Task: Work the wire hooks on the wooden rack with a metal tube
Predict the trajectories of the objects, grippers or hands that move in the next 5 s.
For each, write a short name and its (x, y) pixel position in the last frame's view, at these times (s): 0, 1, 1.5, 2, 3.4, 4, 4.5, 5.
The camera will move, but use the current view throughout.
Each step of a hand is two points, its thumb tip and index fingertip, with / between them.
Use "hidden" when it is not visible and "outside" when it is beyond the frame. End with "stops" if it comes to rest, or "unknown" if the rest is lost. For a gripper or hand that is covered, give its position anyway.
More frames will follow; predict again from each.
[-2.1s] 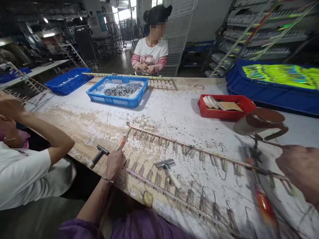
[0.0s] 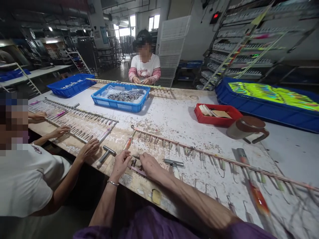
right hand: (142, 164)/(139, 162) (134, 162)/(136, 165) (141, 164)/(139, 163) (140, 160)/(140, 165) (143, 156)/(142, 157) (143, 161)/(141, 160) (138, 166)/(137, 164) unknown

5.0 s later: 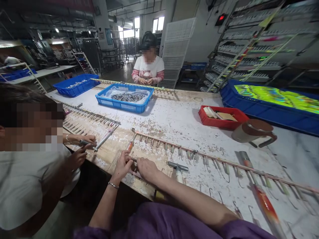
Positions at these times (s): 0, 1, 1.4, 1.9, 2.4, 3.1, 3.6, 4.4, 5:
small pliers: (135, 160) (135, 159) (178, 130) (199, 127) stops
T-shaped metal tube hammer: (178, 168) (178, 168) (178, 168) (179, 166) (170, 168) (157, 170) (152, 166) (146, 168) (146, 167)
left hand: (132, 161)/(130, 153) (133, 160)/(131, 154) (129, 158)/(129, 156) (138, 166)/(135, 170) (138, 163)/(138, 163) (143, 165)/(144, 168) (143, 165)/(143, 169) (140, 165)/(142, 169) (139, 165)/(141, 169)

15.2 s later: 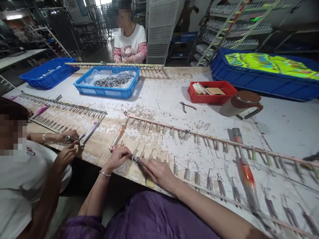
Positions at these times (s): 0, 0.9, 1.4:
T-shaped metal tube hammer: (137, 160) (137, 158) (147, 153)
right hand: (147, 167)/(140, 156) (148, 166)/(141, 156) (156, 163)/(150, 154)

